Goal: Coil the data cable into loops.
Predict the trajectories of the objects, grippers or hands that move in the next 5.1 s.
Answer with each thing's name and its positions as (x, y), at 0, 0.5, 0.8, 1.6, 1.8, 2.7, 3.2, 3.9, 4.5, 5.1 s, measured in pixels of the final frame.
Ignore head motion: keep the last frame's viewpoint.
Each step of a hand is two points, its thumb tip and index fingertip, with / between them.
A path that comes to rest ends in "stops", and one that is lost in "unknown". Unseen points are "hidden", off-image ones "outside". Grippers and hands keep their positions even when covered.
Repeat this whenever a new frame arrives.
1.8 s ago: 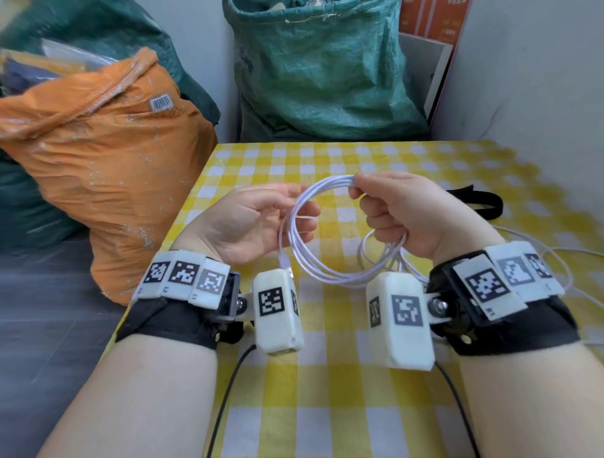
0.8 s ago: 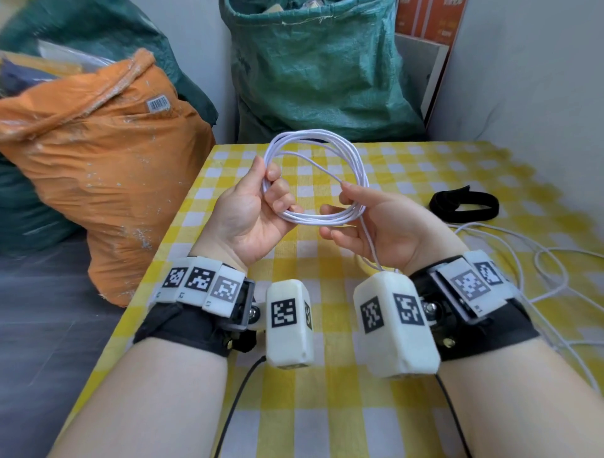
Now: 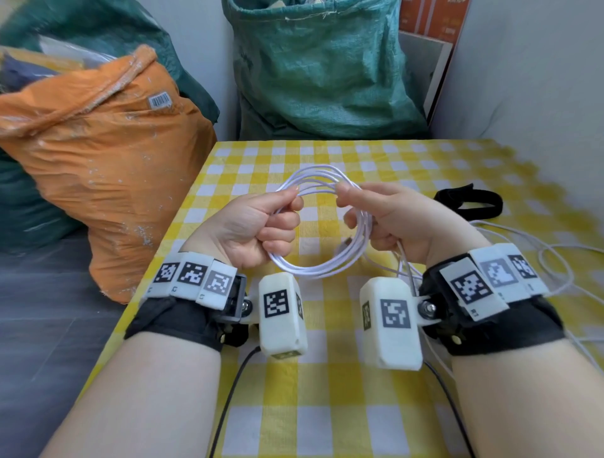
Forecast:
white data cable: (318, 222) (324, 238) (318, 218) (315, 195) (324, 200) (324, 235) (330, 262) (323, 257) (334, 249) (326, 251)
left hand: (299, 186)/(296, 205) (303, 177)/(298, 213) (283, 164)/(280, 198) (265, 157)/(275, 188) (283, 172)/(287, 197) (304, 175)/(294, 211) (335, 207)/(344, 221) (316, 192)/(330, 209) (303, 202)/(321, 205) (313, 189)/(311, 215)
right hand: (333, 185)/(335, 207) (331, 190)/(324, 197) (326, 202)/(328, 206) (335, 194)/(335, 185) (348, 182)/(341, 179) (329, 199)/(321, 206) (330, 229)/(325, 223) (329, 229)/(318, 224) (336, 185)/(337, 213) (324, 184)/(323, 209)

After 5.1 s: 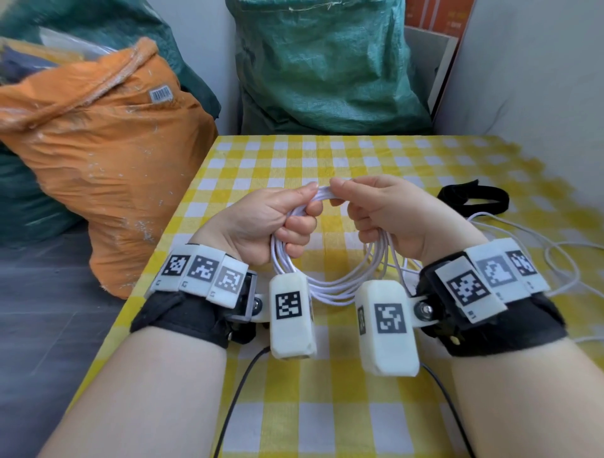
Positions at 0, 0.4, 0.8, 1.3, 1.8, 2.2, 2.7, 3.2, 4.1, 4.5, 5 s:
white data cable: (329, 246) (319, 203) (331, 199) (244, 181) (223, 177) (278, 177) (308, 202) (319, 220) (314, 221) (308, 220) (242, 181)
left hand: (316, 182)/(314, 209) (279, 154)/(282, 177) (291, 163)/(296, 181) (191, 160)/(196, 173) (168, 155)/(179, 162) (274, 137)/(286, 153) (314, 159)/(313, 190) (307, 156)/(302, 180) (290, 163)/(291, 189) (281, 159)/(281, 187) (183, 156)/(193, 172)
right hand: (328, 178)/(327, 204) (340, 174)/(338, 194) (355, 168)/(353, 185) (361, 190)/(361, 195) (371, 200)/(362, 198) (306, 225)/(298, 221) (312, 177)/(335, 156) (327, 188)/(320, 186) (349, 161)/(321, 197) (350, 165)/(341, 194) (373, 182)/(404, 183)

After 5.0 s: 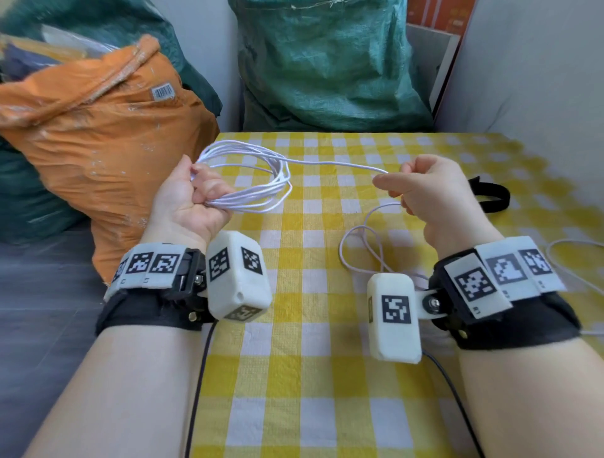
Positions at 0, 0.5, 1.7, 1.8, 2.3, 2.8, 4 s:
white data cable: (245, 177) (251, 186) (285, 193) (286, 194) (292, 191) (283, 193) (306, 194)
left hand: (186, 153)/(197, 168) (205, 139)/(213, 159) (299, 155)/(307, 174) (298, 154)/(306, 172) (298, 152)/(303, 174) (264, 140)/(271, 168) (292, 150)/(298, 158)
right hand: (375, 178)/(406, 180) (386, 159)/(387, 125) (316, 243)/(298, 229) (315, 239)/(302, 225) (315, 181)/(339, 173) (362, 155)/(398, 170) (312, 187)/(313, 212)

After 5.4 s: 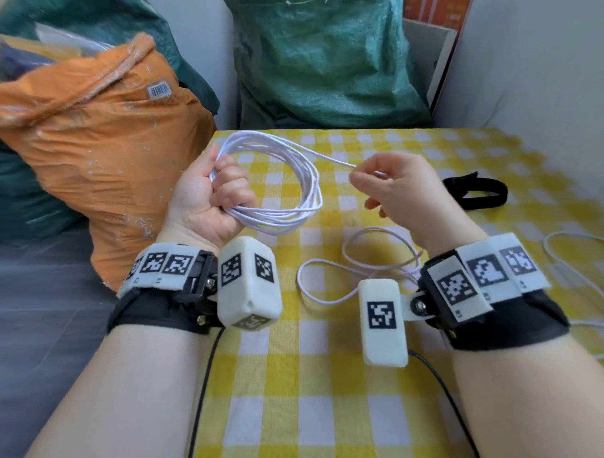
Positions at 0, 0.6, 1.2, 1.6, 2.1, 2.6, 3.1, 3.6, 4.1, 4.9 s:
white data cable: (268, 182) (239, 170) (276, 177) (266, 183) (276, 168) (243, 135) (337, 160) (304, 325) (299, 321) (232, 272)
left hand: (221, 146)/(227, 169) (203, 127)/(210, 137) (290, 138)/(300, 138) (291, 150)/(293, 155) (294, 140)/(287, 160) (287, 68)/(275, 86) unknown
right hand: (350, 173)/(354, 180) (363, 182)/(359, 187) (295, 222)/(310, 204) (312, 218)/(315, 197) (362, 187)/(362, 188) outside unknown

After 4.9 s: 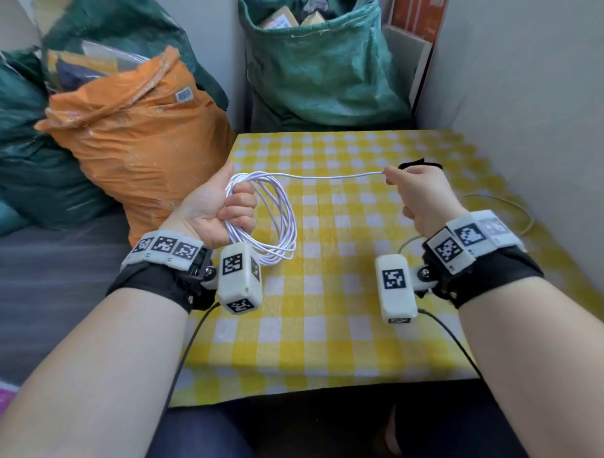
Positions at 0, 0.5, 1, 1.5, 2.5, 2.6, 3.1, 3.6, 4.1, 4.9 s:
white data cable: (262, 217) (281, 200) (283, 195) (263, 148) (280, 63) (283, 65) (274, 85) (218, 103) (272, 143) (305, 193)
left hand: (235, 159)/(238, 190) (273, 153)/(272, 169) (297, 163)/(305, 174) (277, 134)/(272, 149) outside outside outside/(205, 25) (161, 61)/(148, 71) (276, 93)/(279, 109) (315, 131)/(312, 161)
right hand: (387, 167)/(388, 185) (339, 203)/(328, 212) (304, 212)/(320, 195) (347, 173)/(352, 168) (365, 86)/(360, 111) (344, 72)/(343, 108) (342, 130)/(328, 159) (365, 131)/(361, 150) (291, 174)/(292, 182) (304, 149)/(322, 137)

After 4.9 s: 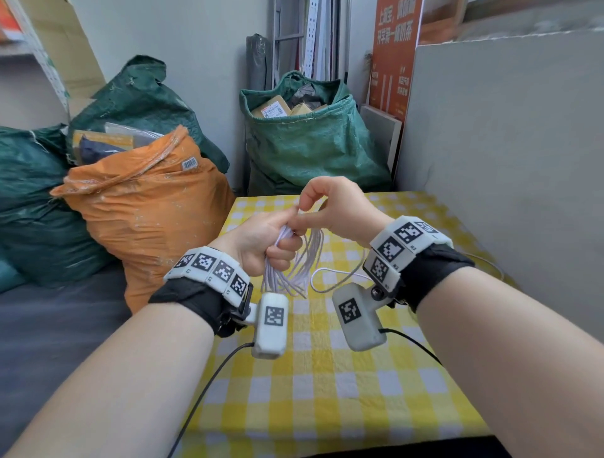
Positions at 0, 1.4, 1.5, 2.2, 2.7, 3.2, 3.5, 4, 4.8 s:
white data cable: (292, 257) (259, 224) (241, 220) (259, 234) (261, 240) (263, 243) (269, 249) (286, 276) (294, 237)
left hand: (299, 205)/(297, 230) (216, 182)/(215, 202) (196, 186)/(196, 203) (228, 193)/(230, 208) (256, 194)/(256, 208) (274, 205)/(277, 217) (286, 220)/(289, 231) (302, 228)/(292, 255) (282, 190)/(283, 208)
right hand: (290, 221)/(304, 211) (327, 222)/(336, 234) (337, 227)/(346, 235) (340, 238)/(341, 245) (291, 266)/(290, 268) (288, 264)/(280, 247) (284, 260)/(284, 239) (319, 224)/(309, 225) (290, 241)/(293, 245)

